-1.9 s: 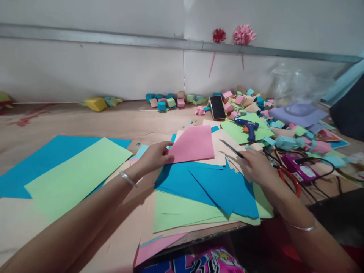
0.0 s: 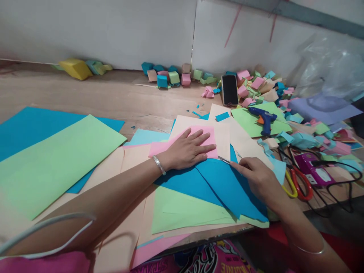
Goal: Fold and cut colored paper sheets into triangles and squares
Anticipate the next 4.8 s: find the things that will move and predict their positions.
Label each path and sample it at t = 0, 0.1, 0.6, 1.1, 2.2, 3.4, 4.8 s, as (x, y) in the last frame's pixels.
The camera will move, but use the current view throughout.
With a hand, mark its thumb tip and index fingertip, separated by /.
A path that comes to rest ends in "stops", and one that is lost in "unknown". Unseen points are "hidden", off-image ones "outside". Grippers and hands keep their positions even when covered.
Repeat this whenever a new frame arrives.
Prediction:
pink paper sheet folded into a triangle: (205, 140) (204, 140) (206, 140) (207, 144) (202, 143) (200, 141) (189, 136)
metal craft knife: (226, 161) (226, 161) (221, 164) (207, 162) (188, 163) (164, 162) (220, 153)
left hand: (208, 157)/(215, 147) (208, 157)/(215, 147) (207, 156)/(215, 147) (203, 151)/(211, 147) (193, 148)/(202, 145) (190, 145)/(199, 136) (176, 111)/(177, 125)
right hand: (242, 171)/(230, 163) (243, 172)/(230, 164) (236, 175)/(224, 166) (223, 174)/(212, 166) (199, 172)/(192, 165) (170, 170)/(170, 165) (232, 166)/(219, 153)

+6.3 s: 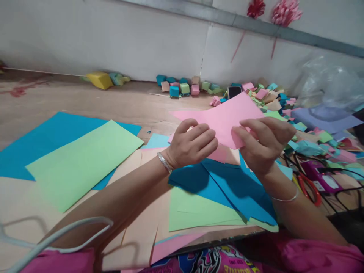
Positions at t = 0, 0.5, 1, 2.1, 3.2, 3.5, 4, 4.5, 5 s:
pink paper sheet folded into a triangle: (225, 121) (203, 146) (207, 143) (204, 137) (206, 136) stops
metal craft knife: hidden (257, 157) (257, 157) (257, 157) (257, 157) (257, 157) (253, 151) (249, 147) (254, 143)
left hand: (213, 140)/(214, 144) (197, 128)/(202, 125) (193, 158)/(202, 148) (199, 146)/(190, 149) (206, 153)/(204, 156) (202, 154)/(199, 159) (194, 151)/(190, 155) (208, 146)/(214, 141) (210, 142)/(214, 135)
right hand: (237, 133)/(233, 132) (220, 139)/(214, 139) (222, 147)/(217, 147) (220, 148)/(223, 151) (215, 151)/(216, 154) (222, 149)/(224, 155) (226, 152)/(229, 157) (250, 153)/(244, 147) (263, 156)/(259, 149)

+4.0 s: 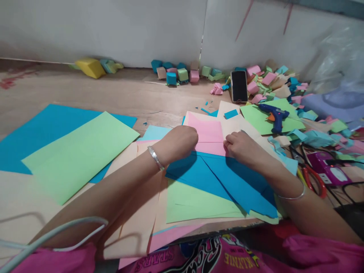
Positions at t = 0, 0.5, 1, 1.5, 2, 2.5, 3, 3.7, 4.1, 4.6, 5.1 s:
metal craft knife: (255, 144) (252, 138) (257, 135) (224, 146) (224, 148) (220, 149) (217, 150) (210, 150) (208, 148) (205, 149) (200, 148)
left hand: (192, 144)/(188, 147) (207, 137)/(214, 133) (209, 134)/(214, 126) (211, 144)/(216, 136) unknown
right hand: (226, 144)/(229, 149) (252, 145)/(245, 139) (266, 148)/(262, 141) (242, 151)/(231, 146) (242, 156)/(230, 150) (238, 160)/(227, 151) (237, 166)/(224, 155) (226, 160)/(215, 151) (227, 161)/(216, 151) (225, 160)/(213, 153) (222, 158)/(209, 152)

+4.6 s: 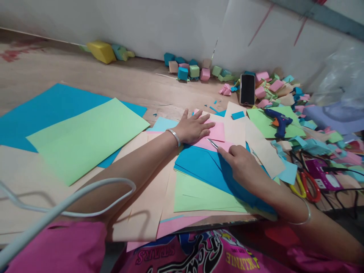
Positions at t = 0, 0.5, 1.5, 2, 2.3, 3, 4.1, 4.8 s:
pink paper sheet folded into a triangle: (210, 130) (210, 130) (208, 129) (208, 130) (208, 129) (210, 129) (221, 125) (222, 121)
metal craft knife: (214, 144) (210, 143) (202, 141) (202, 140) (200, 141) (245, 116) (239, 122) hidden
right hand: (231, 157)/(219, 150) (229, 155)/(215, 148) (219, 150)/(208, 146) (216, 147)/(208, 145) (217, 148)/(207, 145) (248, 132)/(243, 118) (234, 136)/(231, 135) (237, 137)/(239, 135)

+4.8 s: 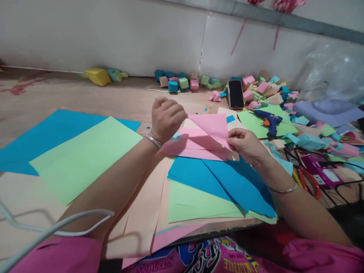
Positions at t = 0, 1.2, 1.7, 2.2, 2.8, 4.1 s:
pink paper sheet folded into a triangle: (210, 128) (205, 130) (208, 117) (201, 129) (200, 130) (211, 123)
metal craft knife: hidden (223, 130) (225, 132) (226, 132) (217, 140) (238, 126)
small pink paper rectangle: (198, 140) (199, 143) (208, 143) (192, 139) stops
left hand: (189, 113)/(184, 118) (200, 126)/(194, 128) (209, 132)/(205, 132) (195, 143)/(196, 122) (192, 141)/(197, 141) (198, 135)/(195, 131)
right hand: (226, 142)/(228, 140) (218, 143)/(222, 149) (218, 139)/(219, 144) (236, 140)/(236, 139) (230, 142)/(227, 142) (244, 133)/(242, 130)

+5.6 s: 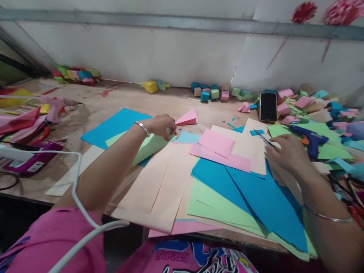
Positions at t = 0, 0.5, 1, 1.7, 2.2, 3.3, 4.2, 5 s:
metal craft knife: (266, 140) (265, 140) (273, 147) stops
light green paper sheet: (146, 146) (147, 147) (162, 134) (207, 166) (198, 161) (233, 153) (230, 153) (227, 151)
left hand: (168, 139)/(171, 136) (168, 138)/(170, 135) (193, 131)/(205, 132) (228, 130)/(236, 129) (197, 148)/(199, 141) (203, 176)/(207, 175) (212, 168)/(205, 172) (211, 166)/(206, 171)
right hand: (269, 146)/(269, 142) (267, 146)/(268, 142) (251, 154)/(247, 145) (236, 154)/(236, 142) (221, 156)/(213, 156) (249, 176)/(244, 178) (246, 166)/(252, 176) (243, 164)/(252, 175)

